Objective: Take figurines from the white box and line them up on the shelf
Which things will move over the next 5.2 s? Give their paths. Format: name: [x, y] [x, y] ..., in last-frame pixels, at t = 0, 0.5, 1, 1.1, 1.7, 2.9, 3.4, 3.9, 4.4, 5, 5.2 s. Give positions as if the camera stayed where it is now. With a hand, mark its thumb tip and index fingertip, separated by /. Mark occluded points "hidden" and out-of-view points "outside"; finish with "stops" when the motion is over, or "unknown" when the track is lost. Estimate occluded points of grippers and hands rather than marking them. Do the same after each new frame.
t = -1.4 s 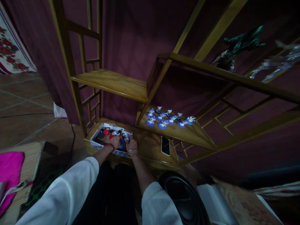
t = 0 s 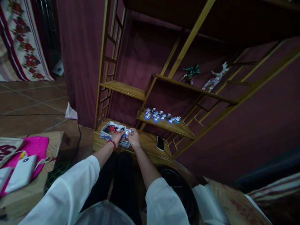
small white figurine on a round blue base: [127, 133] [123, 135] [123, 135] [123, 135] [122, 134] [122, 135] stops
left hand: [124, 132]/[125, 131] [122, 133]/[123, 131] [119, 136]/[121, 135] [119, 136]/[121, 134] [118, 135]/[119, 134] [118, 136]/[120, 135] [118, 137]/[119, 136] [117, 136]/[119, 135] [117, 137]/[118, 135] [119, 139]/[119, 135] [119, 139]/[119, 135]
right hand: [129, 132]/[129, 129] [126, 133]/[126, 129] [125, 133]/[127, 130] [125, 133]/[126, 130] [124, 133]/[125, 128] [123, 135]/[120, 130] [124, 137]/[120, 132] [122, 134]/[116, 130] [122, 136]/[116, 132] [122, 138]/[121, 136] [122, 137]/[123, 136]

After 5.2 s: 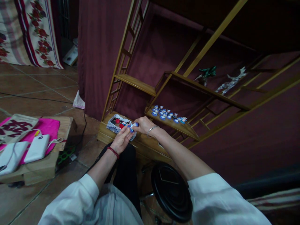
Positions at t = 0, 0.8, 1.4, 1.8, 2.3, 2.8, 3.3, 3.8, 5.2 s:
right hand: [133, 127]/[133, 126] [132, 129]/[136, 131] [133, 128]/[134, 129] [133, 129]/[131, 125] [132, 128]/[129, 123] [132, 128]/[128, 123] [133, 128]/[127, 124] [135, 127]/[128, 123] [136, 129]/[132, 125]

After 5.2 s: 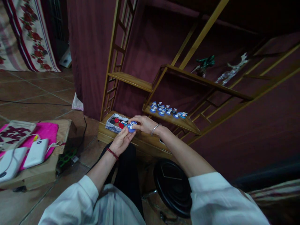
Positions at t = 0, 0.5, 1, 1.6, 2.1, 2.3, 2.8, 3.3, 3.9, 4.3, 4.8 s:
small white figurine on a round blue base: [132, 127] [133, 124] [139, 123] [149, 122] [160, 122] [166, 120] [175, 118] [175, 117] [174, 116] stops
left hand: [128, 128]/[130, 125] [130, 127]/[131, 123] [136, 125]/[137, 123] [145, 124]/[147, 123] [157, 124]/[157, 123] [163, 122]/[164, 122] [173, 123]/[174, 118] [176, 124]/[177, 119] [175, 124]/[177, 118] [174, 124]/[177, 119] [175, 125]/[178, 121]
right hand: [132, 128]/[128, 123] [134, 130]/[133, 117] [139, 129]/[140, 119] [147, 127]/[147, 120] [157, 127]/[158, 121] [163, 125]/[164, 119] [172, 122]/[174, 117] stops

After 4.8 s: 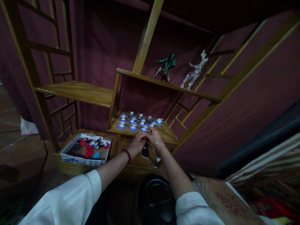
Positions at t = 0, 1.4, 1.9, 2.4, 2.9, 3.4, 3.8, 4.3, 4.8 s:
right hand: [144, 133]/[145, 127] [149, 130]/[145, 125] [149, 130]/[144, 125] [149, 131]/[146, 125] [146, 134]/[147, 126] [145, 132]/[146, 125] stops

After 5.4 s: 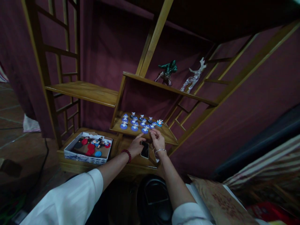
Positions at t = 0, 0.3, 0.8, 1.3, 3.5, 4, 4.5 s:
left hand: [144, 147]/[148, 141] [142, 147]/[148, 143] [130, 148]/[135, 149] [110, 152]/[113, 154] [92, 153]/[93, 154] stops
right hand: [152, 132]/[151, 129] [147, 137]/[145, 136] [132, 142]/[130, 143] [113, 147]/[111, 147] [97, 152]/[95, 151] stops

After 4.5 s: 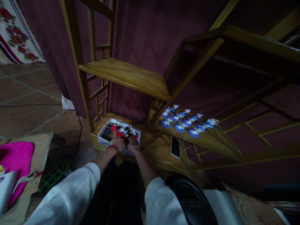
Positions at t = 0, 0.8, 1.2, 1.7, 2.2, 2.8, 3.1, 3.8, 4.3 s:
right hand: [126, 143]/[125, 143] [128, 142]/[127, 140] [129, 141]/[127, 138] [128, 142]/[126, 140] [129, 140]/[126, 134] [128, 139]/[127, 133] [129, 139]/[126, 134] [129, 138]/[128, 136] [129, 138]/[129, 136]

